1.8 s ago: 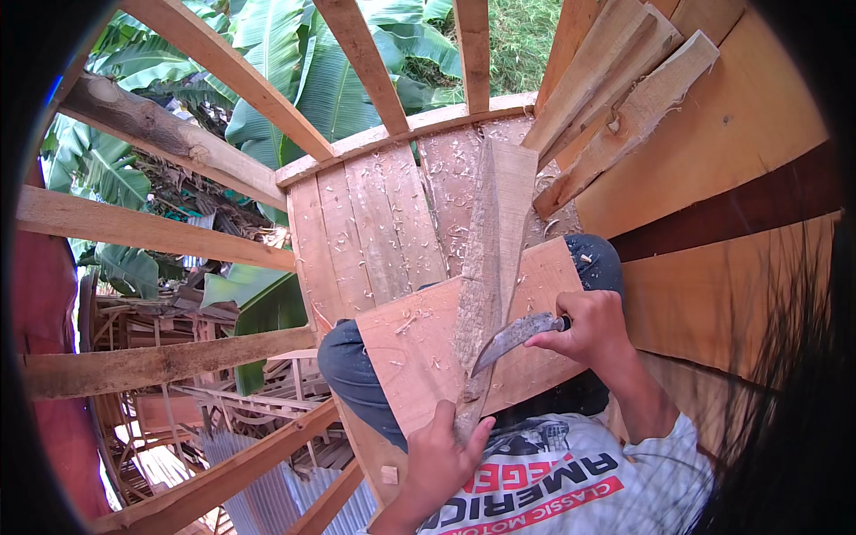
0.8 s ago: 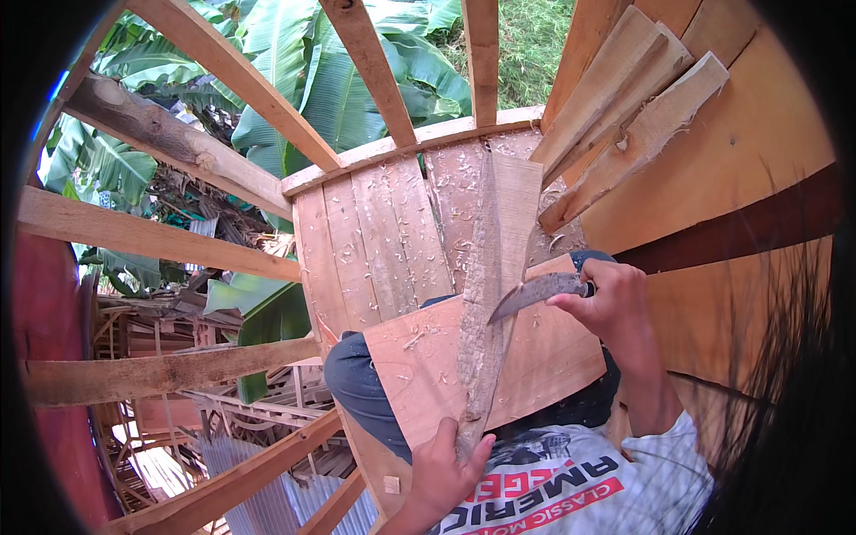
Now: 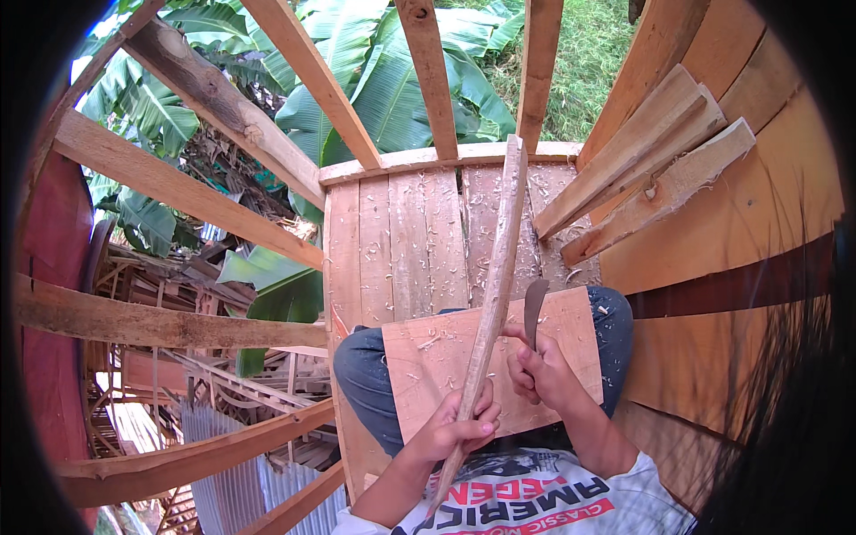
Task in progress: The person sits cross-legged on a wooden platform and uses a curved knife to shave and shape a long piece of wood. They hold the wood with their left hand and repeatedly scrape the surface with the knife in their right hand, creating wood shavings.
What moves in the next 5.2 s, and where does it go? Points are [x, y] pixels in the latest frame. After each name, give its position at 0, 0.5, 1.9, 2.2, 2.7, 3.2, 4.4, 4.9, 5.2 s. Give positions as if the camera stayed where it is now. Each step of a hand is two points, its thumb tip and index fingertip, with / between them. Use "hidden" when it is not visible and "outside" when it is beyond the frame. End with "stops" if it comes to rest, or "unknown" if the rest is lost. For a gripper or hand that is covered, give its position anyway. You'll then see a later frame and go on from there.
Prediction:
long tapered piece of wood: [492, 310] [553, 308] [533, 285] [531, 290] [528, 284] [518, 282] [462, 292] [423, 280] [440, 336]
curved knife: [532, 316] [593, 286] [546, 351] [586, 320] [533, 368] [512, 388] [533, 353] [596, 339] [643, 314]
left hand: [488, 426]/[475, 414] [505, 443]/[508, 433] [519, 422]/[524, 415] [516, 432]/[522, 429] [510, 422]/[507, 406] [499, 422]/[502, 407] [507, 386]/[514, 377] [546, 343]/[528, 316] [581, 363]/[546, 316]
right hand: [517, 347]/[506, 355] [539, 323]/[543, 328] [548, 353]/[585, 346] [577, 337]/[603, 342] [527, 379]/[570, 361] [514, 399]/[550, 381] [512, 391]/[511, 374] [568, 387]/[559, 390] [614, 357]/[604, 369]

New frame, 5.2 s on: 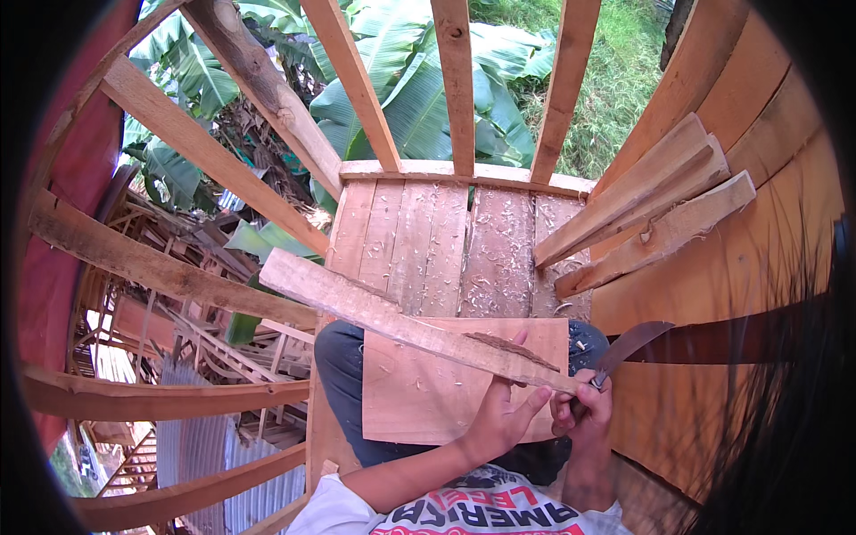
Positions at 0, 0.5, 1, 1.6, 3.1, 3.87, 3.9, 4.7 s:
long tapered piece of wood: [417, 334] [459, 402] [458, 344] [476, 365] [444, 344] stops
curved knife: [618, 352] [608, 309] [523, 349] [592, 301] [480, 354] [478, 347] [483, 342] [487, 336]
left hand: [547, 388]/[521, 336] [462, 432]/[455, 388] [444, 402]/[418, 389] [455, 437]/[431, 429] [436, 423]/[410, 415] [435, 427]/[411, 420] stops
right hand: [582, 389]/[569, 399] [586, 353]/[586, 367] [521, 362]/[537, 374] [575, 324]/[595, 342] [480, 366]/[522, 361] [490, 347]/[525, 349] [499, 335]/[533, 341] [493, 342]/[533, 341]

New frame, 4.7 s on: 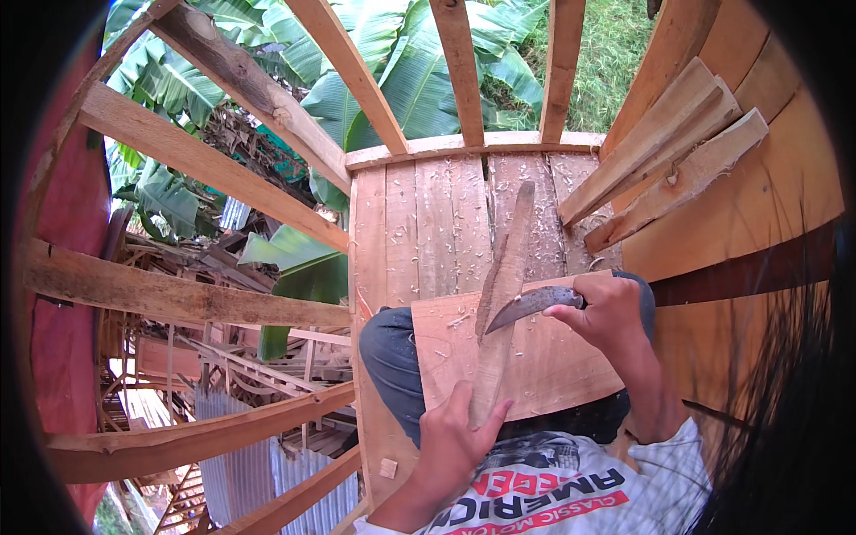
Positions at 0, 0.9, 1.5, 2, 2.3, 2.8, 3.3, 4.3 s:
long tapered piece of wood: [499, 318] [561, 359] [564, 350] [527, 337] [512, 323] [454, 319] [535, 297] [448, 216]
curved knife: [540, 300] [652, 182] [660, 219] [586, 261] [568, 314] [610, 247] [563, 319] [557, 319]
left hand: [506, 401]/[478, 403] [524, 421]/[495, 419] [529, 421]/[498, 418] [521, 417]/[495, 418] [511, 404]/[485, 404] [483, 390]/[470, 393] [540, 355]/[517, 347] [503, 262]/[468, 243]
right hand: [549, 305]/[586, 298] [627, 210]/[640, 243] [642, 243]/[657, 267] [599, 264]/[622, 274] [572, 325]/[596, 322] [615, 260]/[626, 285] [563, 330]/[583, 335] [531, 386]/[529, 339]

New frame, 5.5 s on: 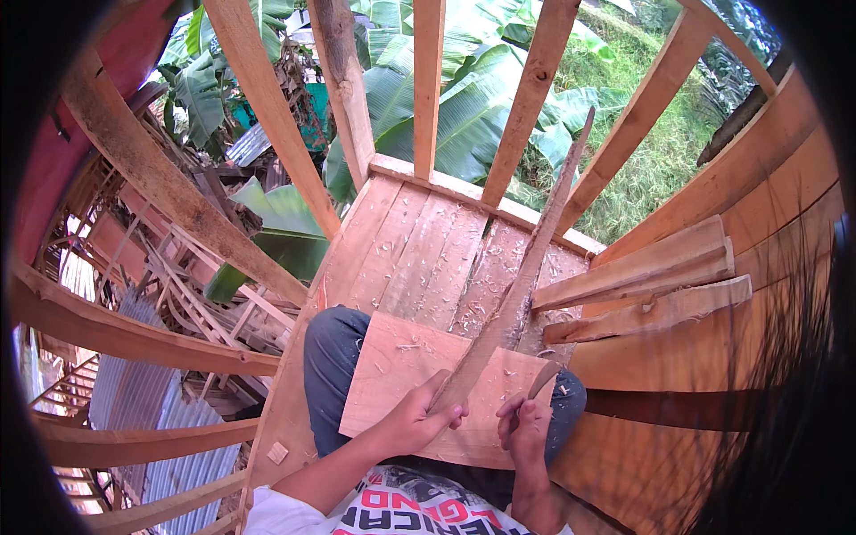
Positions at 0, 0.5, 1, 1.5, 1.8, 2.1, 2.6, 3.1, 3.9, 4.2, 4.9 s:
long tapered piece of wood: [515, 297] [538, 314] [522, 333] [511, 337] [505, 341] [489, 347] [508, 331] [514, 349] [506, 353] [512, 356] [453, 314]
curved knife: [539, 383] [517, 363] [561, 332] [504, 374] [509, 366] [608, 324] [493, 384] [535, 361] [508, 378] [525, 371] [515, 399]
left hand: [461, 406]/[466, 387] [435, 426]/[440, 394] [430, 445]/[432, 415] [422, 449]/[423, 420] [424, 452]/[426, 422] [412, 457]/[415, 434] [409, 441]/[402, 397] [416, 461]/[412, 418] [418, 464]/[412, 424] [425, 466]/[426, 432] [474, 410]/[489, 384]
right hand: [526, 397]/[500, 417] [517, 375]/[539, 379] [547, 349]/[570, 362] [499, 384]/[537, 384] [504, 374]/[544, 377] [589, 335]/[591, 355] [487, 397]/[520, 399] [527, 369]/[557, 381] [509, 386]/[536, 390] [515, 379]/[536, 387] [470, 434]/[474, 409]

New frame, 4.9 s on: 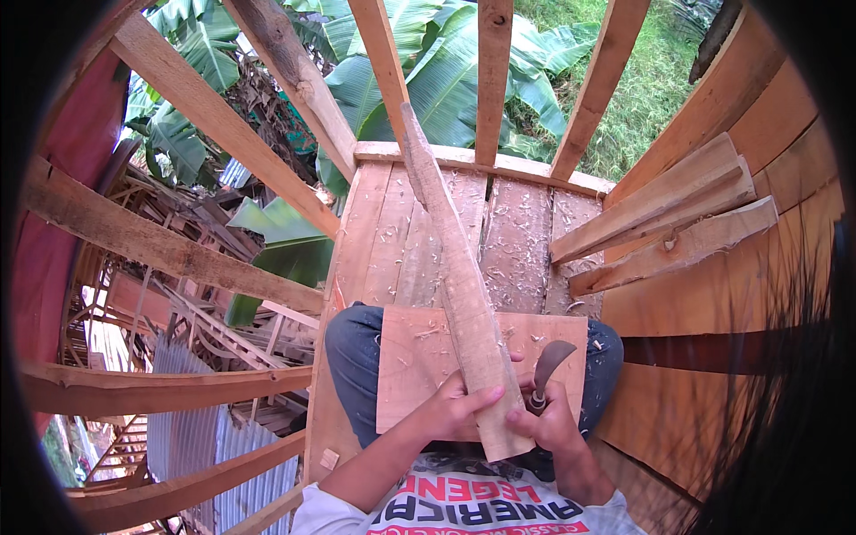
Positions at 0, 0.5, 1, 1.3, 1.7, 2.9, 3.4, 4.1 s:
long tapered piece of wood: [464, 292] [533, 292] [559, 305] [526, 305] [461, 329] [469, 357] [517, 361] [515, 352]
curved knife: [546, 368] [567, 347] [569, 343] [574, 330] [567, 378] [567, 365] [519, 383] [514, 384]
left hand: [502, 390]/[516, 358] [501, 425]/[505, 398] [510, 411]/[507, 390] [483, 430]/[477, 381] [401, 378]/[411, 327] [419, 375]/[408, 360] [460, 411]/[451, 396] [463, 433]/[450, 421]
right hand: [505, 413]/[505, 385] [523, 376]/[518, 361] [523, 373]/[518, 361] [534, 384]/[528, 371] [541, 428]/[537, 404] [555, 375]/[587, 368] [517, 397]/[555, 396] [514, 390]/[564, 386]

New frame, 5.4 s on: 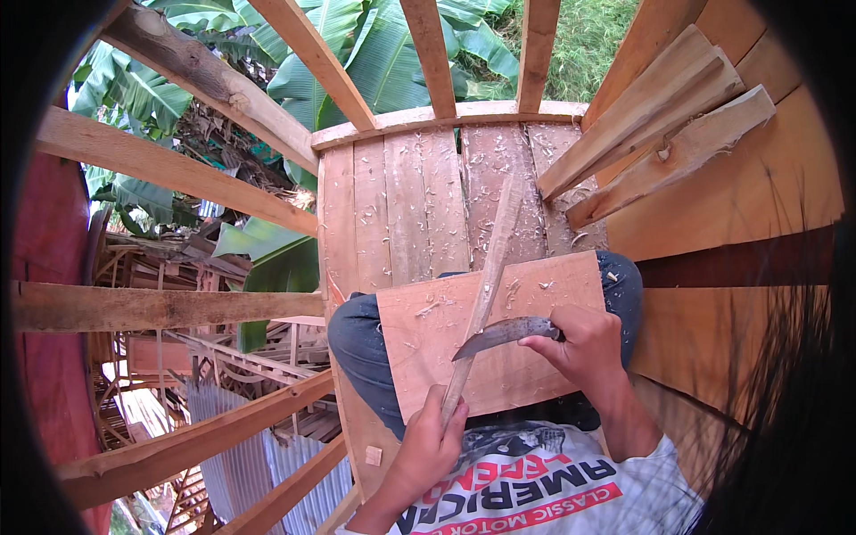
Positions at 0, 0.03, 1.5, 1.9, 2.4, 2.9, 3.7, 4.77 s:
long tapered piece of wood: [483, 305] [482, 302] [496, 318] [489, 319] [505, 320] [498, 318] [502, 321] [507, 326]
curved knife: [512, 330] [512, 328] [493, 360] [496, 377] [509, 346] [510, 354] [514, 336] [503, 358]
left hand: [464, 406]/[458, 404] [464, 404]/[458, 402] [478, 417]/[476, 402] [470, 412]/[470, 398] [484, 411]/[482, 400] [483, 411]/[482, 398] [483, 417]/[483, 404] [484, 420]/[486, 407]
right hand: [517, 351]/[556, 344] [517, 350]/[556, 344] [514, 389]/[521, 380] [538, 394]/[532, 399] [541, 382]/[537, 385] [544, 392]/[535, 389] [548, 376]/[538, 373] [539, 393]/[530, 388]

